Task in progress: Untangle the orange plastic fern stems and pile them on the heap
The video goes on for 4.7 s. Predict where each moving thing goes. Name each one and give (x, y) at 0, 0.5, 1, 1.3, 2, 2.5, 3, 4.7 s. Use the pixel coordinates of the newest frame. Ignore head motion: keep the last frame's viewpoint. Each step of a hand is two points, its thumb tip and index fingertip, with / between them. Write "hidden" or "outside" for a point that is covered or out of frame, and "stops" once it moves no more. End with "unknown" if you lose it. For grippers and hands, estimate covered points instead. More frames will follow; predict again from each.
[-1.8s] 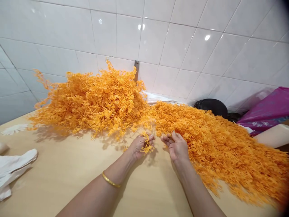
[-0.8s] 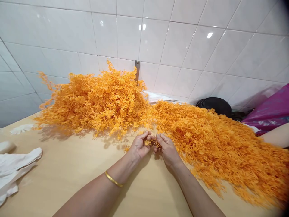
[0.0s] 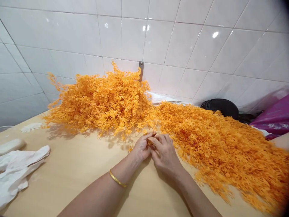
orange plastic fern stem: (151, 143) (159, 142) (158, 142) (158, 141) (159, 143) (156, 142) (161, 147) (164, 149)
left hand: (154, 134)/(154, 133) (161, 139)/(159, 138) (157, 135)/(156, 135) (160, 138)/(158, 137) (153, 131)/(159, 135) (148, 127)/(162, 137) (158, 141)/(155, 139) (165, 143)/(165, 153)
right hand: (155, 148)/(149, 141) (163, 139)/(163, 138) (162, 138)/(162, 142) (162, 138)/(161, 142) (177, 131)/(178, 132) (159, 144)/(153, 139) (170, 136)/(167, 131) (188, 128)/(185, 134)

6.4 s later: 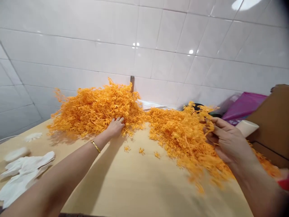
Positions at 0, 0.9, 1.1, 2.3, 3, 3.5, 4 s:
orange plastic fern stem: (201, 136) (164, 155) (157, 152) (148, 143) (144, 145) (145, 144) (146, 143)
left hand: (120, 130)/(125, 127) (162, 136)/(164, 137) (143, 124)/(149, 130) (151, 141)/(152, 137) (146, 137)/(146, 137) (144, 135)/(144, 134) (141, 132)/(141, 133)
right hand: (204, 122)/(202, 122) (173, 133)/(170, 132) (162, 133)/(161, 132) (151, 135)/(150, 137) (153, 134)/(151, 140) (150, 137)/(149, 141) (150, 137)/(151, 143)

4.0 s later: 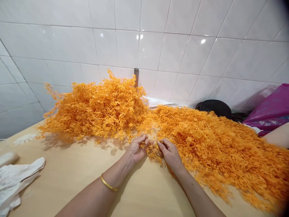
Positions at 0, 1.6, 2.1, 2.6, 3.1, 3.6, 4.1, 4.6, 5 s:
left hand: (147, 135)/(147, 137) (147, 134)/(152, 136) (151, 138)/(151, 137) (156, 142)/(156, 141) (153, 141)/(153, 138) (153, 140)/(149, 140) (153, 142)/(148, 140) (151, 141)/(149, 140) (150, 140)/(148, 140)

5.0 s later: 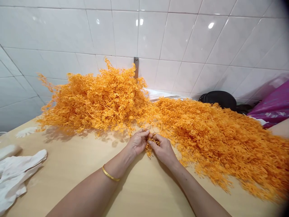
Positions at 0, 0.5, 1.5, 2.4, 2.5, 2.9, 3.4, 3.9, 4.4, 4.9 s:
orange plastic fern stem: (151, 143) (147, 144) (149, 142) (153, 145) (153, 146) (151, 146) (155, 142) (152, 145) (157, 155) (138, 137)
left hand: (151, 132)/(149, 133) (146, 127)/(144, 130) (148, 129)/(149, 129) (143, 128)/(143, 129) (143, 128)/(144, 128) (142, 126)/(142, 128) (148, 127)/(149, 130) (142, 125)/(143, 128) (149, 128)/(152, 133) (134, 118)/(136, 123)
right hand: (152, 141)/(152, 144) (168, 132)/(174, 140) (154, 142)/(156, 149) (179, 126)/(181, 132) (173, 128)/(175, 134) (160, 138)/(158, 139) (161, 134)/(161, 139) (154, 147)/(151, 142) (160, 158)/(164, 160) (162, 157)/(166, 163)

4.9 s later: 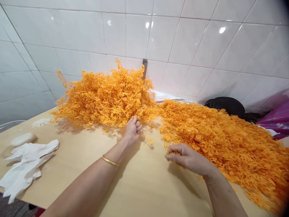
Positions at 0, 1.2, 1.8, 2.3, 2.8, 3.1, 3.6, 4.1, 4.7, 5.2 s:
orange plastic fern stem: hidden (169, 178) (167, 142) (165, 142) (162, 142) (164, 142) (163, 148) (161, 149) (159, 146) (161, 144)
left hand: (141, 117)/(143, 122) (146, 120)/(147, 126) (163, 134)/(164, 138) (156, 130)/(158, 130) (161, 133)/(156, 126) (164, 138)/(164, 130) (164, 135)/(163, 134) (166, 136)/(161, 137) (157, 128)/(151, 131) (161, 133)/(156, 133)
right hand: (167, 157)/(171, 163) (162, 167)/(172, 172) (179, 132)/(177, 135) (172, 138)/(170, 134) (172, 138)/(169, 140) (176, 132)/(174, 129) (167, 137)/(165, 132) (160, 138)/(162, 145) (181, 131)/(178, 134) (168, 135)/(165, 133)

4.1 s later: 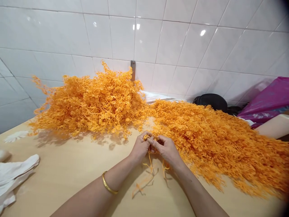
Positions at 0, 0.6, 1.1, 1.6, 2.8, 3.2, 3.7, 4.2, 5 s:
orange plastic fern stem: (153, 151) (151, 148) (153, 146) (156, 149) (146, 150) (146, 148) (151, 149) (152, 148) (143, 140)
left hand: (156, 137)/(153, 138) (148, 130)/(143, 133) (152, 134)/(147, 135) (156, 136)/(154, 138) unknown
right hand: (151, 140)/(154, 146) (170, 131)/(168, 134) (159, 136)/(156, 134) (163, 133)/(163, 140) (158, 142)/(156, 145) (173, 133)/(173, 128) (159, 141)/(157, 141) (167, 133)/(163, 135) (156, 147)/(150, 137)

